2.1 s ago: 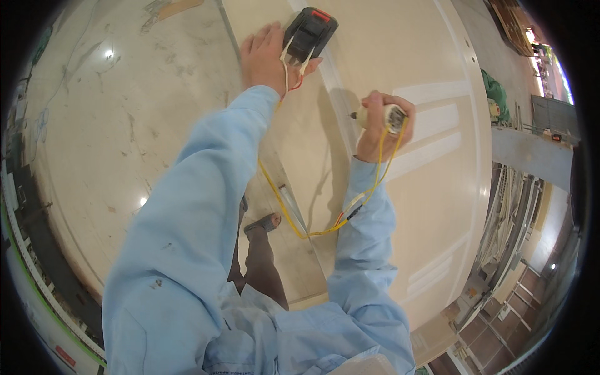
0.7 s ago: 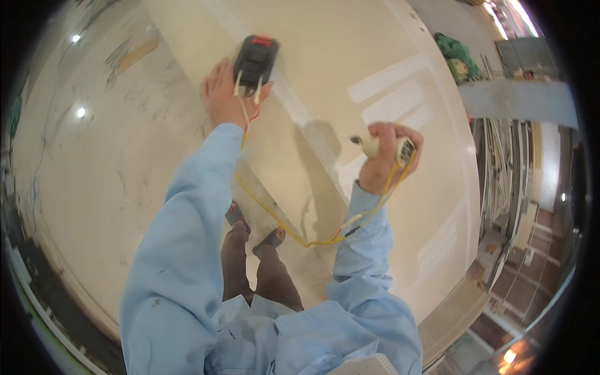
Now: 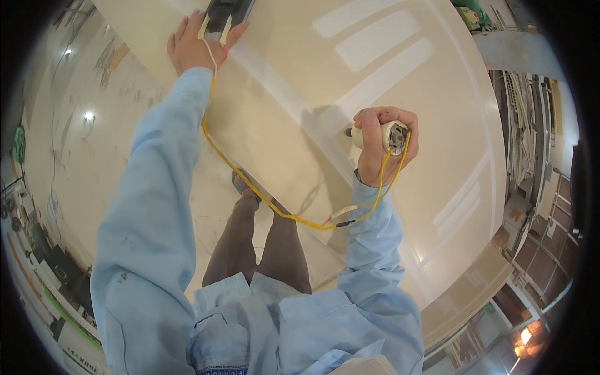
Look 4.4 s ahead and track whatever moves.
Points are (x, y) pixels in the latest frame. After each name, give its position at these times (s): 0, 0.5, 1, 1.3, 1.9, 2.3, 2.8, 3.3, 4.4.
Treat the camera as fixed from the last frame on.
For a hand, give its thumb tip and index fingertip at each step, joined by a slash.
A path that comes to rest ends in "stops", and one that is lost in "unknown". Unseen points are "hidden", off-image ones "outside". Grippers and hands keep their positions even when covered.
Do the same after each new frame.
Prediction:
black and red battery pack: (229, 9) (228, 18) (225, 18) (226, 17) (226, 12) (226, 10) (223, 11) (221, 14) (218, 16)
cream mini drill with yellow wires: (381, 137) (360, 133) (372, 122) (384, 131) (391, 115) (406, 118) (402, 105) (406, 102) (408, 92)
left hand: (237, 27)/(204, 13) (242, 28)/(202, 13) (241, 30)/(200, 15) (239, 31)/(199, 15) (237, 31)/(198, 16) (234, 33)/(200, 19) (232, 36)/(198, 19) (228, 40)/(196, 24) (224, 41)/(193, 23)
right hand: (365, 114)/(382, 118) (350, 111)/(364, 115) (360, 99)/(375, 102) (378, 107)/(392, 112) (380, 89)/(393, 94) (396, 92)/(407, 98) (390, 79)/(402, 86) (399, 77)/(408, 84) (396, 66)/(407, 72)

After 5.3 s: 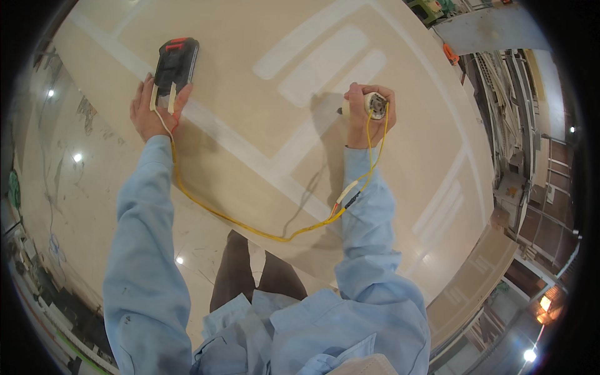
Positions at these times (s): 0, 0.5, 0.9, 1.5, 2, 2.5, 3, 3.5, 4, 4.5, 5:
cream mini drill with yellow wires: (366, 107) (376, 94) (379, 99) (376, 82) (389, 87) (390, 76) (403, 77) (405, 70) (406, 72) (392, 61) (403, 63)
right hand: (353, 86)/(365, 91) (364, 72)/(374, 76) (368, 75)/(378, 81) (366, 60)/(377, 66) (380, 64)/(390, 71) (382, 54)/(391, 61) (394, 55)/(403, 63) (395, 49)/(404, 56) (395, 49)/(403, 57) (387, 41)/(395, 49) (396, 42)/(404, 50)

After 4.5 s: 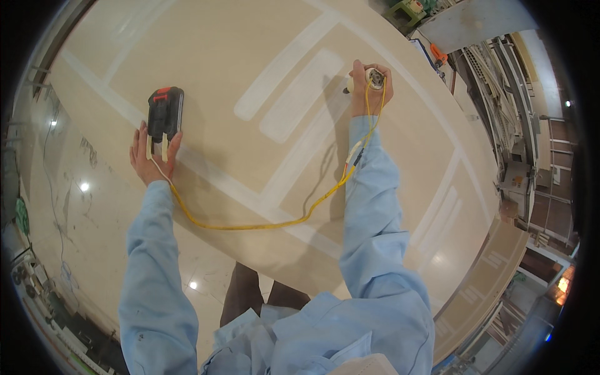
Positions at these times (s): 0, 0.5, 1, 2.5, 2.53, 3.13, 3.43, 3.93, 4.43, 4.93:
black and red battery pack: (165, 112) (165, 114) (165, 113) (177, 107) (179, 106) (185, 106) (193, 108) (205, 118) (207, 142) (112, 223)
cream mini drill with yellow wires: (368, 81) (381, 81) (389, 75) (325, 47) (297, 50) (204, 124) (214, 128) (265, 136) (257, 167) (76, 194)
black blade with taped handle: hidden hidden hidden hidden hidden hidden hidden (242, 115) (227, 150) (71, 191)
left hand: (177, 136)/(149, 125) (177, 138)/(149, 127) (178, 137)/(150, 127) (194, 130)/(157, 117) (197, 130)/(159, 116) (180, 121)/(176, 79) (182, 138)/(190, 80) (206, 146)/(188, 98) (200, 157)/(196, 124) (123, 238)/(107, 217)
right hand: (361, 61)/(370, 67) (371, 60)/(380, 66) (377, 56)/(386, 62) (300, 53)/(315, 32) (272, 63)/(282, 37) (190, 134)/(205, 121) (207, 134)/(216, 123) (245, 142)/(257, 129) (240, 176)/(243, 156) (81, 204)/(71, 190)

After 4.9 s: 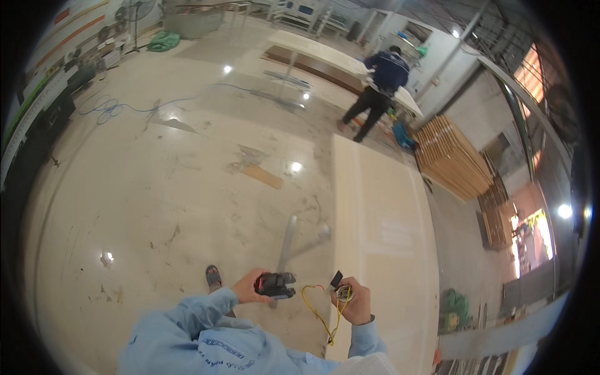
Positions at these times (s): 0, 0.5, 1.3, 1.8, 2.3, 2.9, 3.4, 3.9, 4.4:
black and red battery pack: (275, 285) (226, 184) (195, 80) (227, 40) (228, 25) (249, 19) (236, 18) (279, 28) (313, 30)
cream mini drill with yellow wires: (343, 293) (272, 176) (223, 68) (246, 38) (238, 24) (254, 22) (273, 21) (298, 28) (319, 34)
black blade with taped handle: (336, 281) (264, 168) (212, 66) (239, 36) hidden hidden (271, 19) (300, 28) (320, 33)
left hand: (272, 302)/(270, 273) (223, 200)/(222, 174) (186, 74)/(190, 81) (220, 36)/(227, 39) (223, 22)/(227, 24) (245, 16)/(249, 18) (234, 14)/(236, 16) (280, 25)/(282, 30) (314, 28)/(315, 35)
right hand: (331, 293)/(340, 285) (263, 180)/(268, 172) (218, 69)/(218, 67) (241, 39)/(243, 38) (235, 24)/(236, 24) (251, 21)/(253, 22) (271, 20)/(272, 20) (296, 27)/(298, 29) (317, 33)/(319, 34)

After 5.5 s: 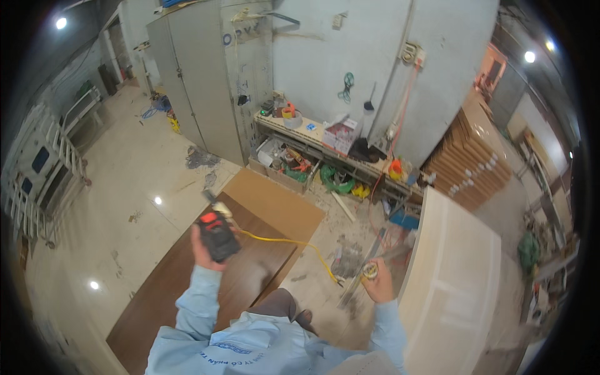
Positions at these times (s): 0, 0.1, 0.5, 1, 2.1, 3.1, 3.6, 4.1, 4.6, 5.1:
black and red battery pack: (217, 235) (203, 217) (229, 160) (272, 84) (273, 90) (239, 55) (223, 89) (251, 151) (279, 190) (259, 320)
cream mini drill with yellow wires: (370, 271) (376, 219) (370, 65) (289, 3) (260, 11) hidden hidden hidden hidden hidden
cream mini drill with blue wire and black connector: (242, 16) (242, 16) (242, 16) (242, 16) (242, 16) (259, 0) (253, 34) (248, 81) (261, 226) (186, 318)
black blade with taped handle: (215, 202) (195, 187) (217, 140) (259, 74) (263, 82) hidden hidden hidden hidden hidden
left hand: (191, 224)/(218, 215) (176, 213)/(200, 198) (206, 161)/(221, 146) (256, 82)/(262, 77) (262, 85)/(271, 86) (228, 59)/(234, 53) (212, 97)/(212, 84) (246, 147)/(231, 153) (279, 177)/(260, 179) (247, 328)/(225, 316)
right hand: (362, 276)/(369, 265) (373, 223)/(377, 212) (358, 64)/(367, 57) (282, 1)/outside (260, 16)/(262, 4) (254, 1)/outside (278, 19)/(279, 16) (249, 88)/(243, 85) (272, 223)/(256, 238) (191, 335)/(191, 336)

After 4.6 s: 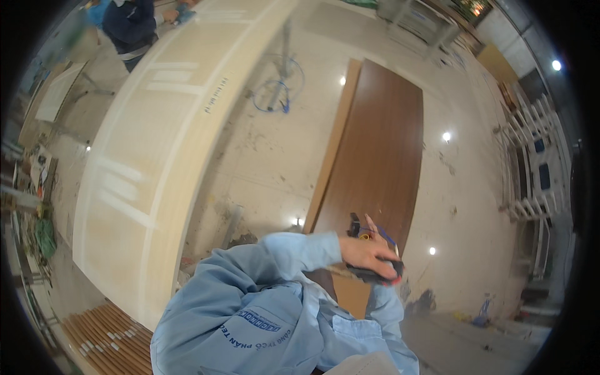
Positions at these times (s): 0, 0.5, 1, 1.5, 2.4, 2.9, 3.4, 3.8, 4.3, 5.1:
black and red battery pack: (378, 271) (346, 134) (318, 21) (349, 10) outside outside outside outside outside (106, 28)
cream mini drill with blue wire and black connector: (367, 238) (396, 125) (363, 25) (372, 14) outside outside outside outside outside outside
left hand: (387, 280)/(400, 273) (358, 119)/(373, 130) (303, 14)/(325, 13) (344, 3)/(355, 9) outside outside outside outside outside (102, 31)/(101, 29)
right hand: (361, 244)/(369, 223) (386, 105)/(384, 106) (356, 10)/(354, 13) (363, 6)/(361, 5) outside outside outside outside outside outside

